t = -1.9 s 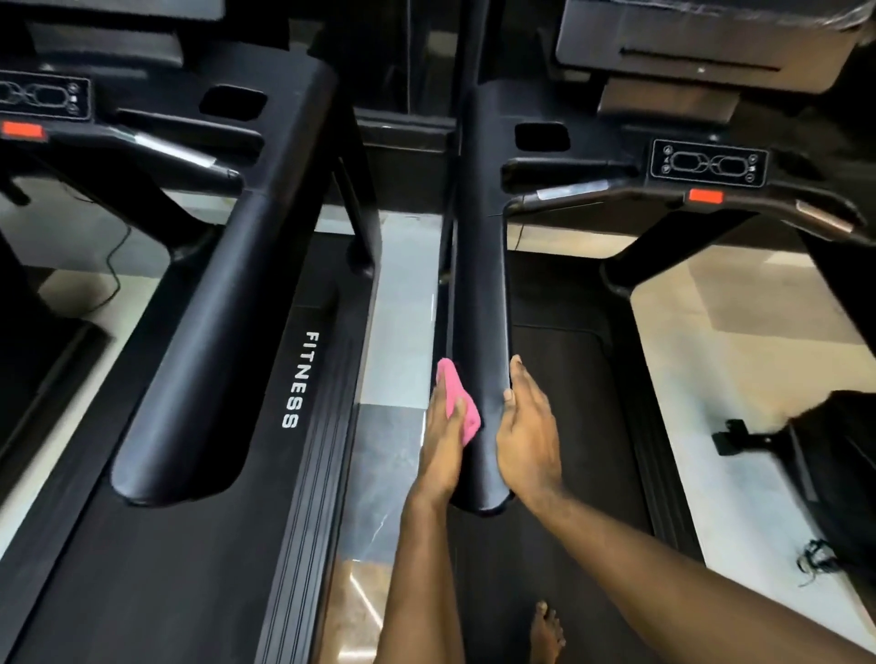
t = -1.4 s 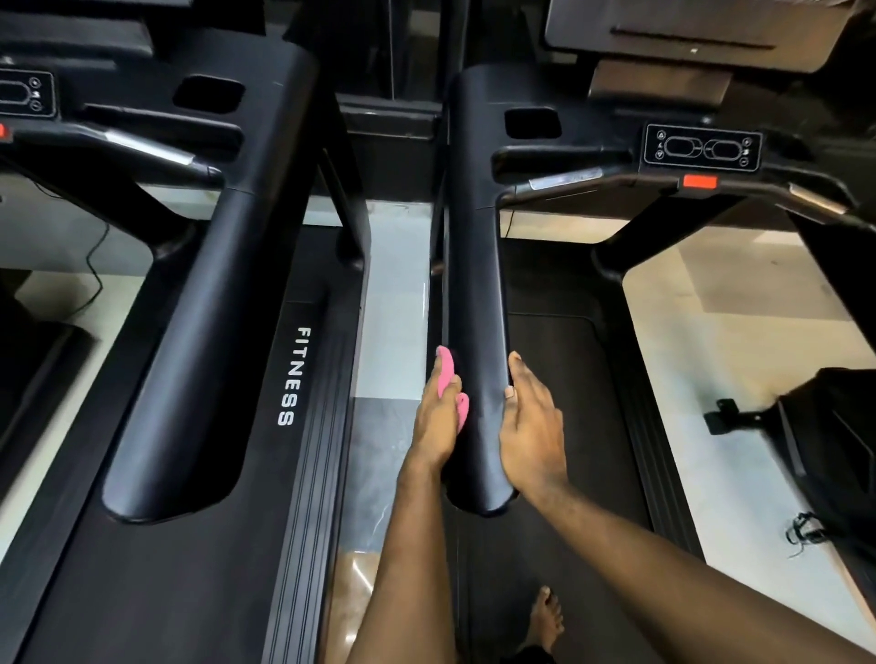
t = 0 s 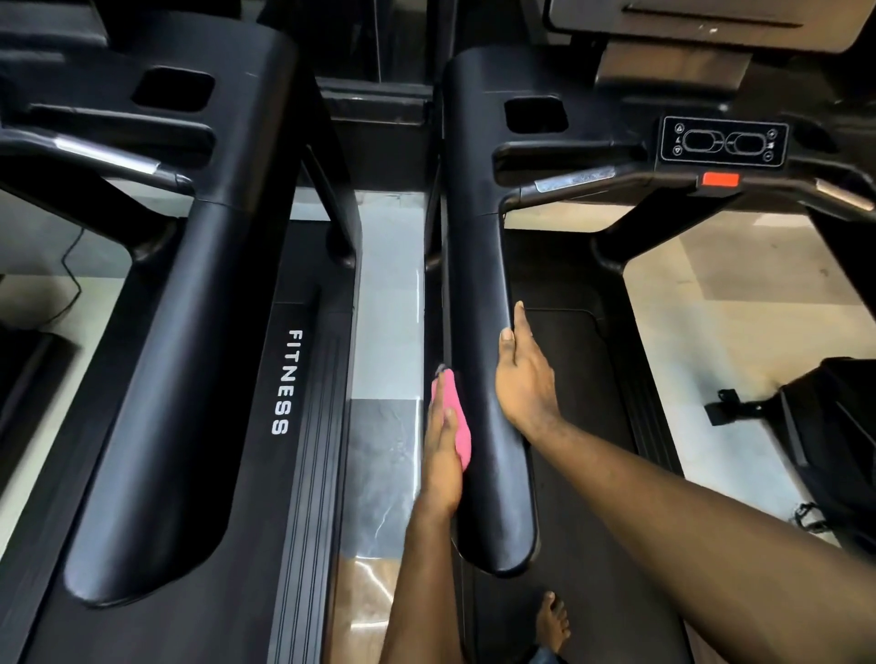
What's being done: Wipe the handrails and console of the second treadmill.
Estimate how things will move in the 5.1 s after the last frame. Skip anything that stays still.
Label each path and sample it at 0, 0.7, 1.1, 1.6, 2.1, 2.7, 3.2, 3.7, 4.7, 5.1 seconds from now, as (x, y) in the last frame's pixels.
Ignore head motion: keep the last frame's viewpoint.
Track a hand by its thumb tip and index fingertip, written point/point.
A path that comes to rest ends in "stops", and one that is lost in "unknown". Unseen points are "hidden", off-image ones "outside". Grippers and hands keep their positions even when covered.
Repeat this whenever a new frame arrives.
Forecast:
pink cleaning cloth: (452, 418) (456, 340) (467, 360) (465, 310) (456, 237) (451, 268) (474, 296) (482, 277) (608, 301) (512, 294)
left hand: (459, 401)/(450, 376) (461, 328)/(452, 301) (474, 345)/(464, 310) (472, 298)/(466, 266) (461, 223)/(457, 201) (457, 247)/(450, 239) (489, 289)/(490, 258) (518, 262)/(520, 236) (545, 215)/(552, 225) (505, 242)/(471, 227)
right hand: (510, 331)/(523, 303) (504, 333)/(521, 306) (509, 298)/(516, 276) (508, 295)/(510, 291) (503, 252)/(512, 247) (502, 252)/(511, 247) (524, 239)/(510, 233) (591, 342)/(543, 343) (625, 276)/(614, 277) (522, 257)/(488, 287)

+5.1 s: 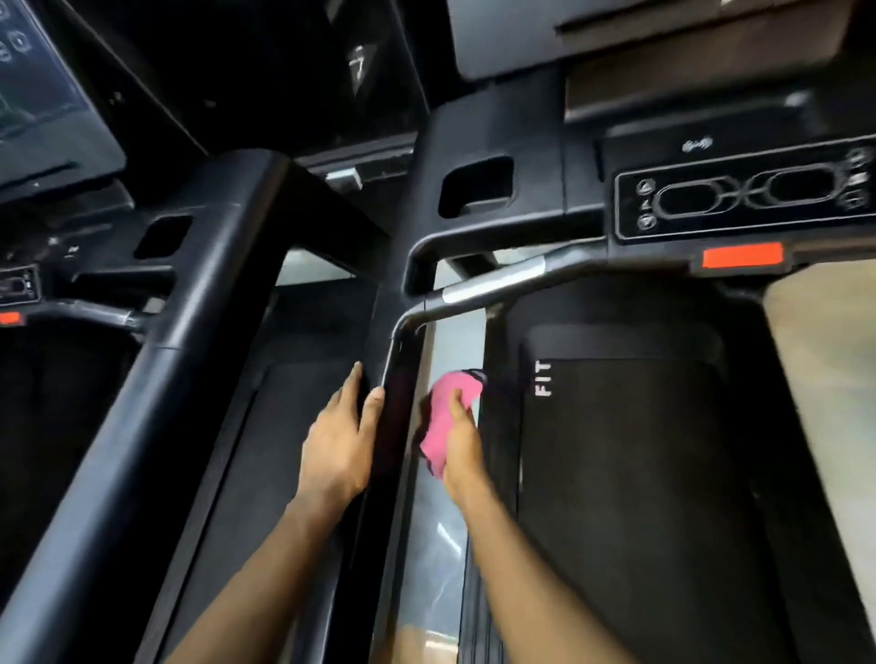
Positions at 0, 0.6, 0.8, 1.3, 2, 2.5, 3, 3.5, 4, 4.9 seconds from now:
pink cleaning cloth: (448, 419) (419, 413) (433, 339) (426, 334) (428, 350) (419, 405) (419, 450) (403, 540) (386, 630) outside
left hand: (374, 388)/(355, 361) (379, 382)/(358, 355) (379, 383)/(359, 356) (362, 385)/(360, 356) (358, 384)/(358, 357) (357, 385)/(358, 361) (355, 389)/(356, 365) (354, 413)/(359, 415) (348, 560)/(336, 496) (344, 568)/(334, 503)
right hand: (445, 379)/(432, 402) (428, 369)/(395, 383) (433, 322)/(411, 336) (420, 322)/(427, 321) (420, 332)/(405, 344) (416, 380)/(399, 387) (424, 418)/(410, 418) (396, 513)/(378, 513) (388, 584)/(364, 569) outside

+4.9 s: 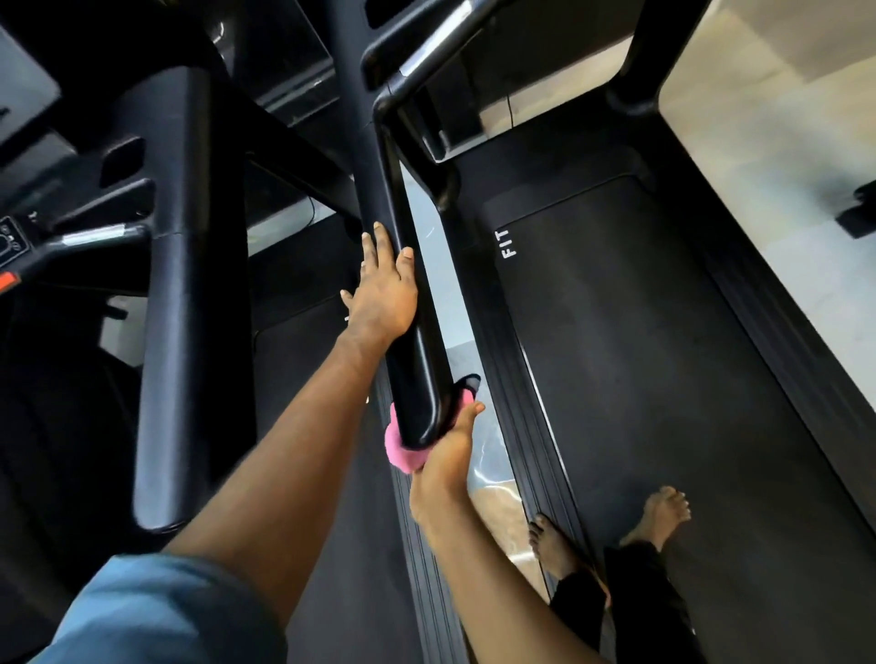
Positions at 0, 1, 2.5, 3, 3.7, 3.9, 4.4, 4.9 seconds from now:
pink cleaning cloth: (422, 441) (502, 327) outside outside (531, 12) (541, 47) (563, 97) (379, 149)
left hand: (404, 248)/(378, 224) (486, 402)/(500, 333) outside outside outside/(232, 35) outside (448, 85)/(459, 17) (318, 158)/(311, 146)
right hand: (470, 390)/(441, 389) (524, 225)/(512, 258) outside outside outside outside (566, 35)/outside (405, 87)/(391, 60)

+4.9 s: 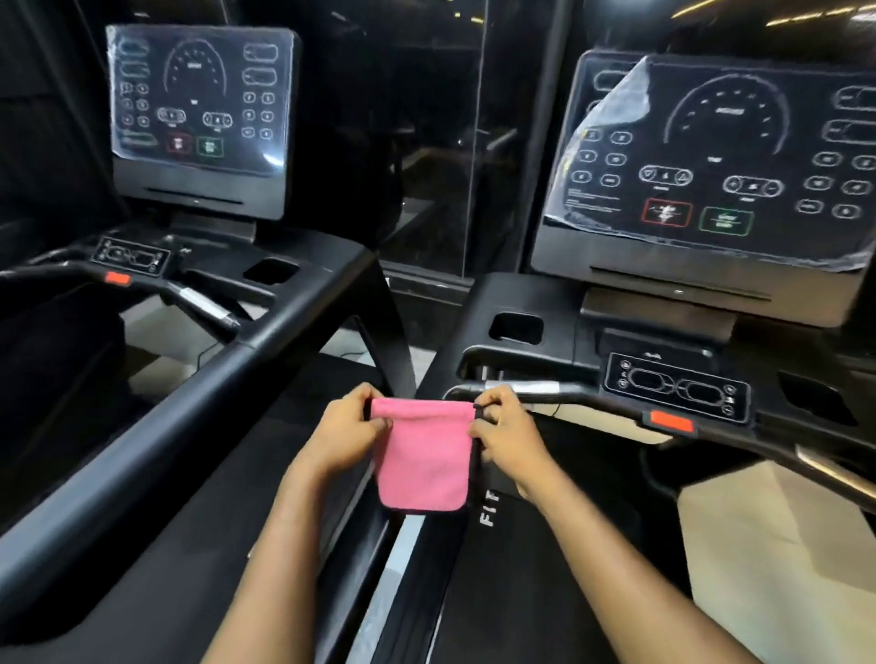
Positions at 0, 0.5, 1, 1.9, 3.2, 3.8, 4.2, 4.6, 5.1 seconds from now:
pink cleaning cloth: (424, 455) (414, 405) (429, 373) (421, 371) (452, 338) (452, 348) (451, 352) (470, 307) (458, 326)
left hand: (380, 425)/(381, 415) (446, 405)/(423, 383) (437, 380)/(423, 358) (428, 369)/(430, 374) (460, 329)/(475, 330) (463, 341)/(464, 325) (467, 356)/(475, 336) (482, 297)/(485, 289) (479, 319)/(482, 305)
right hand: (473, 429)/(475, 409) (508, 379)/(503, 379) (511, 334)/(516, 337) (497, 321)/(514, 333) (496, 320)/(514, 335) (497, 319)/(513, 336) stops

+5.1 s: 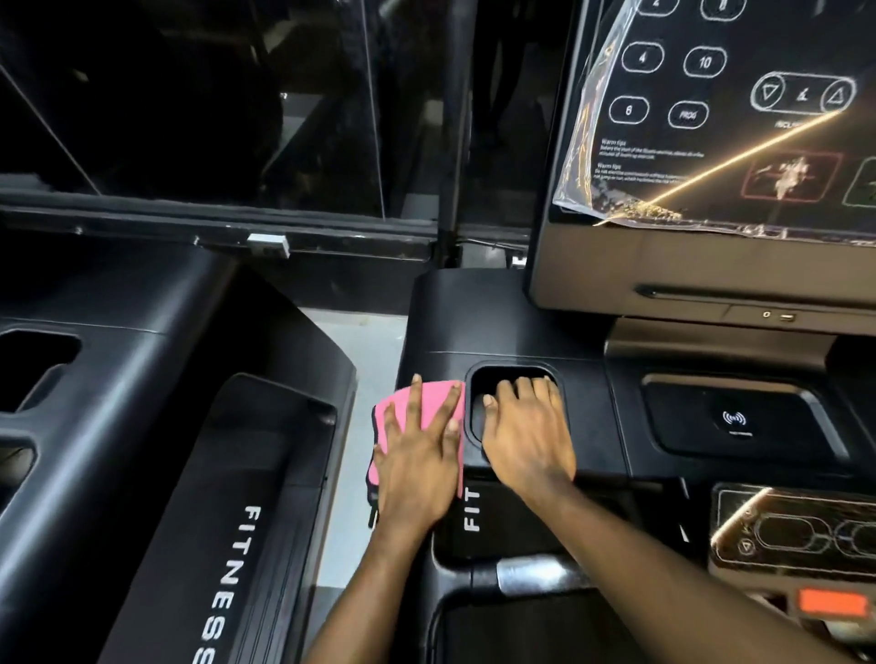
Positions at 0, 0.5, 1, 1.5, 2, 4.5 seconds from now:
pink cleaning cloth: (418, 435) (412, 421) (409, 397) (400, 389) (408, 427) (413, 310)
left hand: (453, 416)/(451, 380) (436, 404)/(433, 370) (409, 383)/(404, 357) (398, 376)/(403, 355) (422, 416)/(417, 378) (434, 300)/(433, 287)

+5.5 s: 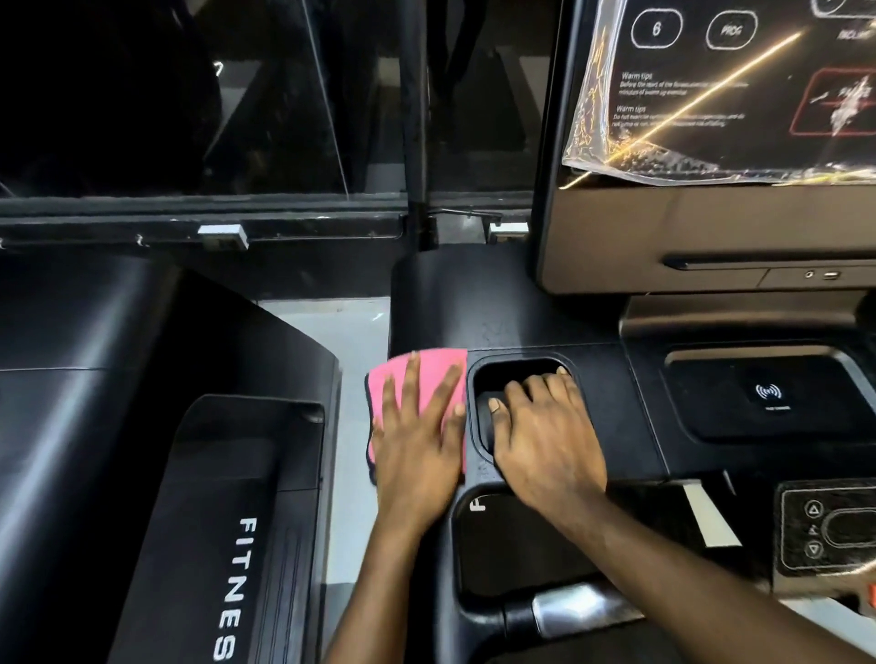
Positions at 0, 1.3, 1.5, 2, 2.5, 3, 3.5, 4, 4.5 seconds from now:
pink cleaning cloth: (416, 408) (437, 361) (443, 330) (459, 288) (532, 324) (560, 321) (494, 332) (464, 331) (487, 323)
left hand: (456, 401)/(453, 360) (396, 544)/(377, 518) (395, 541)/(381, 516) (432, 454)/(397, 432) (435, 452)/(400, 435) (431, 463)/(395, 439) (426, 463)/(398, 436) (426, 467)/(400, 437) (422, 466)/(401, 445)
right hand: (501, 402)/(516, 410) (389, 402)/(399, 337) (407, 355)/(405, 314) (429, 308)/(430, 272) (496, 342)/(505, 298) (525, 340)/(534, 296) (470, 354)/(466, 312) (445, 356)/(430, 321) (458, 349)/(453, 317)

